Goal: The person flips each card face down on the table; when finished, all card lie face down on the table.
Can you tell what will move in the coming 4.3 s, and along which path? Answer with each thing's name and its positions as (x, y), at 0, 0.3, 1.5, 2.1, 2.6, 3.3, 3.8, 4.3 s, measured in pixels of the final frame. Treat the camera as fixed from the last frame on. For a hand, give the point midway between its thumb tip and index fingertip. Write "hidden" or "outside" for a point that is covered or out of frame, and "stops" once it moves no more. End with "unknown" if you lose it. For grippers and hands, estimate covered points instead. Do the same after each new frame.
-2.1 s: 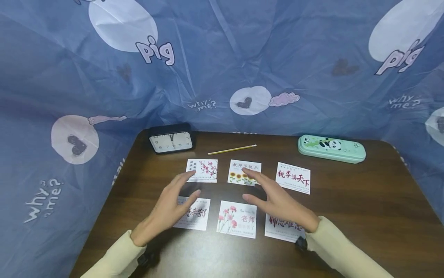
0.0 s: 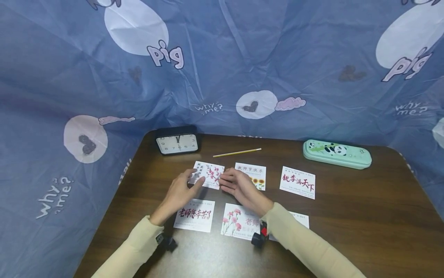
left hand: (199, 172) (201, 171) (207, 172) (201, 167) (189, 159) (192, 167) stops
right hand: (223, 170) (223, 172) (215, 169) (211, 169) (216, 169) (224, 168) stops

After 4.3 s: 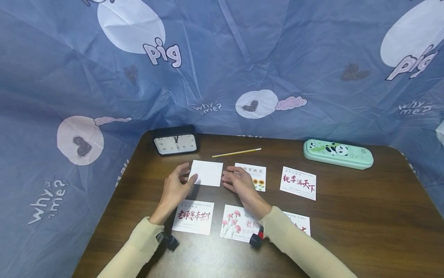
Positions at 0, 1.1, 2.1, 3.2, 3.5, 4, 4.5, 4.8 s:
left hand: (192, 168) (232, 176) (235, 175) (245, 177) (248, 176) (242, 172) (232, 172) (230, 174)
right hand: (225, 170) (262, 175) (268, 183) (262, 177) (254, 179) (249, 178) (259, 177) (264, 176)

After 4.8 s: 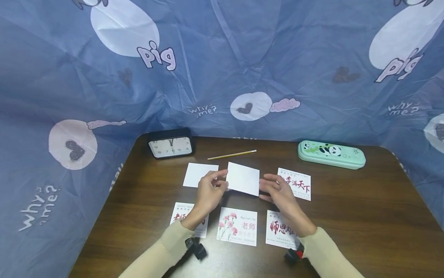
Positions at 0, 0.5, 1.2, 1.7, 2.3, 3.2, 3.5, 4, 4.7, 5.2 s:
left hand: (225, 176) (229, 177) (229, 178) (231, 179) (254, 180) (273, 182) (273, 182) (274, 185) (280, 180) (284, 178)
right hand: (259, 177) (263, 176) (262, 175) (265, 175) (290, 181) (316, 190) (314, 190) (312, 188) (303, 186) (290, 182)

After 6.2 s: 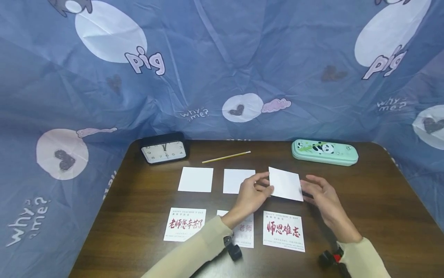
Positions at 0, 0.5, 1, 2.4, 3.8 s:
left hand: (267, 179) (267, 181) (266, 180) (218, 190) (170, 213)
right hand: (298, 177) (299, 177) (300, 174) (250, 191) (202, 223)

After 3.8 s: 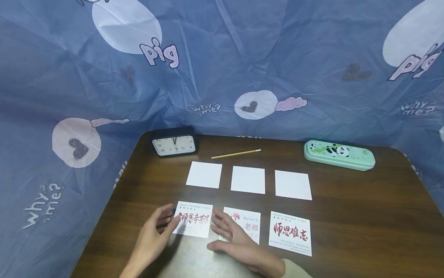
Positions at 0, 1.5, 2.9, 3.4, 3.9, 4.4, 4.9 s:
left hand: (178, 207) (195, 216) (174, 211) (179, 213) stops
right hand: (209, 220) (203, 214) (214, 211) (216, 212) (217, 214) (218, 214) (224, 211)

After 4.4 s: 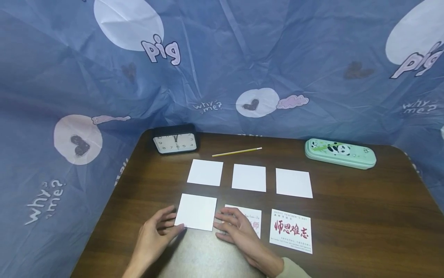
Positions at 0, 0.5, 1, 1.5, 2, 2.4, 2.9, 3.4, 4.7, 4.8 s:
left hand: (180, 212) (180, 211) (198, 210) (222, 218) (228, 222) (230, 223) (231, 220) (238, 220) (228, 211) (227, 211)
right hand: (219, 212) (225, 209) (247, 204) (267, 212) (268, 219) (267, 220) (268, 217) (255, 221) (255, 215) (256, 215)

